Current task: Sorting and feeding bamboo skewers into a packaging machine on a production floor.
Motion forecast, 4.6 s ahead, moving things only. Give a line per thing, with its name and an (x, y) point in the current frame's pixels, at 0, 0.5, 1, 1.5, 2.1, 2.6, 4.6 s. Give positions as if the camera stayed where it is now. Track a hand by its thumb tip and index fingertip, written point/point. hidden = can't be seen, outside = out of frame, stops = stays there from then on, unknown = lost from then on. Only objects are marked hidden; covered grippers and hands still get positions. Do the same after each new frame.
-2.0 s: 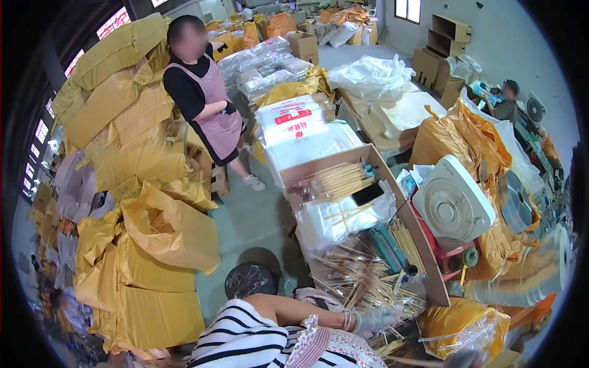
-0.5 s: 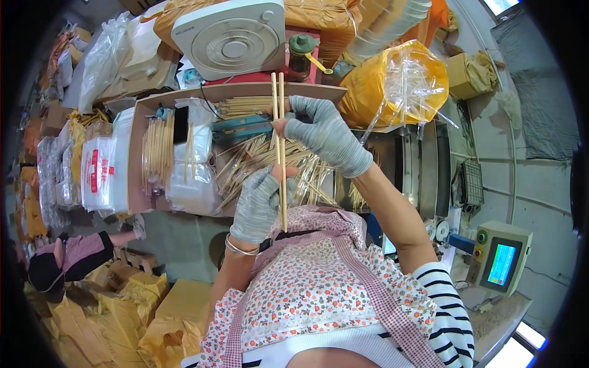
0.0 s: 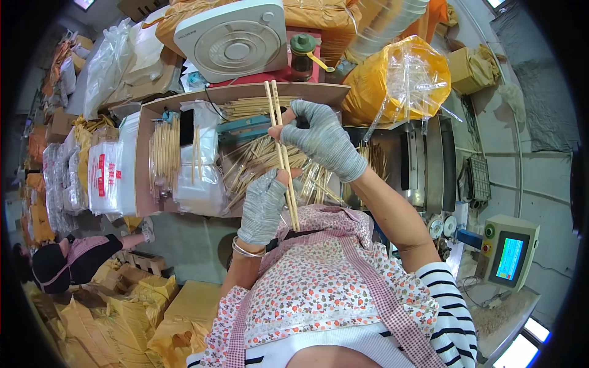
bare pair of bamboo sticks: (282, 155) (296, 156) (320, 169) (324, 184) (323, 179) (285, 131) hidden
left hand: (285, 172)/(297, 175) (300, 179)/(307, 184) (217, 219)/(223, 223) (260, 199)/(264, 200) (250, 187)/(255, 189) (255, 229)/(261, 231) (282, 260)/(280, 258)
right hand: (276, 134)/(288, 131) (297, 121)/(286, 120) (318, 176)/(324, 168) (325, 187)/(327, 184) (317, 182)/(324, 184) (295, 135)/(295, 127) (336, 219)/(340, 216)

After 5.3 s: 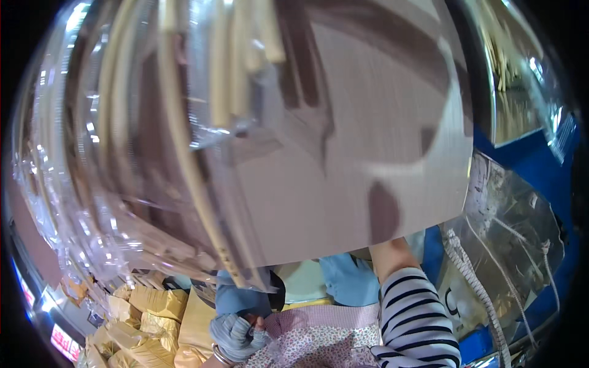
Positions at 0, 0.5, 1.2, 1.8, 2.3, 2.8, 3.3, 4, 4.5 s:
left hand: (260, 321)/(254, 323) (280, 315)/(273, 309) unknown
right hand: (337, 171)/(334, 160) (352, 231)/(351, 229) unknown

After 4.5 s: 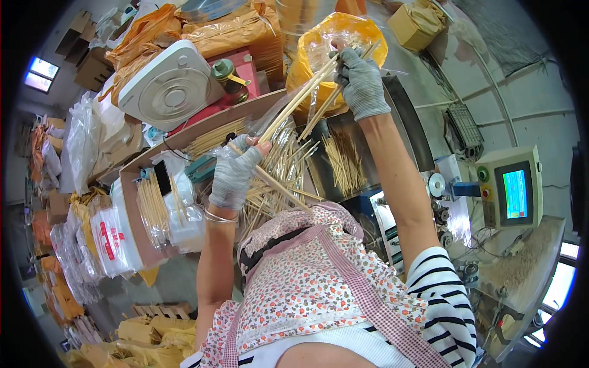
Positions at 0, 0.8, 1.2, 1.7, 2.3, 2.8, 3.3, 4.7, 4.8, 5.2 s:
bare pair of bamboo sticks: (329, 99) (407, 100) (412, 109) (351, 137) (368, 157) (368, 135) (365, 135) (356, 160) (359, 160) (343, 167)
bamboo stick pair in clear sleeve: (297, 99) (392, 92) (400, 105) hidden hidden hidden hidden hidden hidden hidden
bamboo stick pair in clear sleeve: (274, 184) (292, 149) (302, 131) (316, 108) (309, 109) (337, 114) (339, 118) (352, 112) (359, 112) (338, 129)
empty clear plastic sleeve: hidden hidden hidden hidden hidden hidden hidden (194, 136) (127, 159) (262, 110)
left hand: (266, 144)/(263, 145) (281, 101)/(275, 103) (318, 52)/(312, 59) (294, 61)/(302, 66) (258, 94)/(258, 99) (289, 142)/(291, 155) (289, 150)/(283, 170) (159, 128)/(167, 131) (133, 141)/(143, 140) (270, 124)/(281, 121)
right hand: (343, 45)/(335, 44) (430, 71)/(419, 56) (436, 86)/(420, 70) (338, 139)/(334, 138) (367, 127)/(360, 123) (372, 100)/(368, 101) (361, 92)/(360, 98) (398, 122)/(381, 117) (404, 124)/(388, 118) (370, 129)/(354, 128)

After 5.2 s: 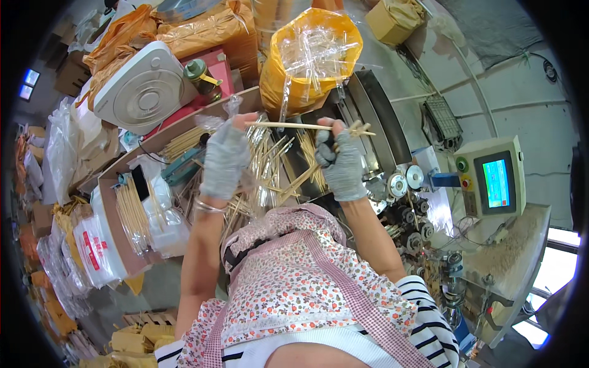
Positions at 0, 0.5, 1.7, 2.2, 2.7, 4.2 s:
bare pair of bamboo sticks: (315, 164) (303, 140) (315, 160) (333, 135) hidden hidden
bamboo stick pair in clear sleeve: (308, 126) (280, 140) (295, 129) hidden hidden hidden
empty clear plastic sleeve: (230, 110) (261, 110) (272, 100) hidden hidden hidden
left hand: (238, 124)/(250, 121) (267, 118)/(270, 128) (291, 114)/(294, 116) (354, 19)/(354, 1) (218, 54)/(216, 48) (187, 205)/(195, 203)
right hand: (341, 124)/(325, 124) (292, 145)/(290, 138) (298, 138)/(294, 140) (330, 137)/(330, 135) (318, 153)/(324, 152) (265, 163)/(263, 160)

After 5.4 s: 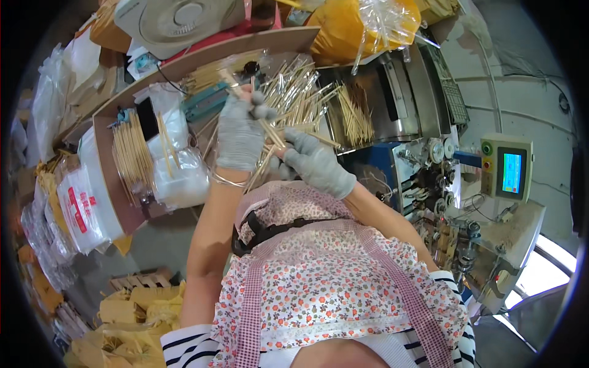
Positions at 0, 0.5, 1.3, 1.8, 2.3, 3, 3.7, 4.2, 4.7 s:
pair of bamboo sticks: (265, 124) (267, 163) (292, 119) (287, 112) (310, 96) (264, 141) (253, 96) (286, 65) (289, 87)
plastic-wrapped bamboo stick pair: hidden (272, 123) (267, 136) (259, 131) (262, 125) (197, 203) (233, 178) (237, 182) (221, 169)
plastic-wrapped bamboo sticks: hidden hidden hidden hidden hidden (255, 166) (251, 120) (273, 86) (263, 94)
left hand: (244, 92)/(250, 90) (205, 131)/(212, 141) (239, 148)/(245, 148) (236, 127)/(241, 127) (225, 123)/(230, 121) (188, 170)/(201, 165) (233, 160)/(241, 159) (257, 155)/(266, 158) (205, 107)/(216, 112)
right hand: (282, 147)/(274, 137) (304, 170)/(300, 165) (302, 122)/(298, 116) (296, 133)/(297, 130) (306, 118)/(306, 124) (254, 137)/(251, 152) (254, 124)/(255, 131) (275, 83)/(266, 96) (285, 106)/(283, 122)

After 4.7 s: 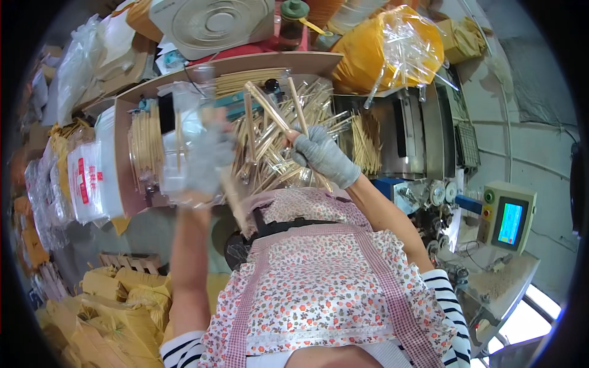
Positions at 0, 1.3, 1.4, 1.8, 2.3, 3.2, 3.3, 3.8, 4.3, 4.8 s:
pair of bamboo sticks: (301, 115) (276, 122) (276, 120) (336, 185) (294, 93) (331, 106) (331, 106) (334, 105) (346, 90) (336, 98)
plastic-wrapped bamboo stick pair: (225, 179) (254, 150) (254, 150) (191, 159) (236, 217) (246, 218) (246, 217) (246, 216) (255, 208) hidden
plastic-wrapped bamboo sticks: (276, 118) (307, 188) (313, 191) (351, 208) (264, 143) (295, 151) (294, 151) (293, 148) (301, 134) (290, 141)
left hand: (221, 119)/(231, 125) (249, 103)/(260, 108) (252, 107)/(259, 110) (172, 103)/(187, 105) (257, 187)/(267, 192) (266, 196)/(276, 194) (265, 194)/(275, 192) (267, 191)/(277, 192) (283, 175)/(286, 184) (265, 198)/(268, 206)
right hand: (294, 133)/(290, 147) (270, 140)/(271, 154) (274, 141)/(272, 149) (364, 207)/(364, 200) (279, 115)/(270, 125) (317, 100)/(303, 108) (314, 100)/(302, 109) (309, 103)/(307, 109) (322, 95)/(321, 99) (338, 77)/(322, 81)

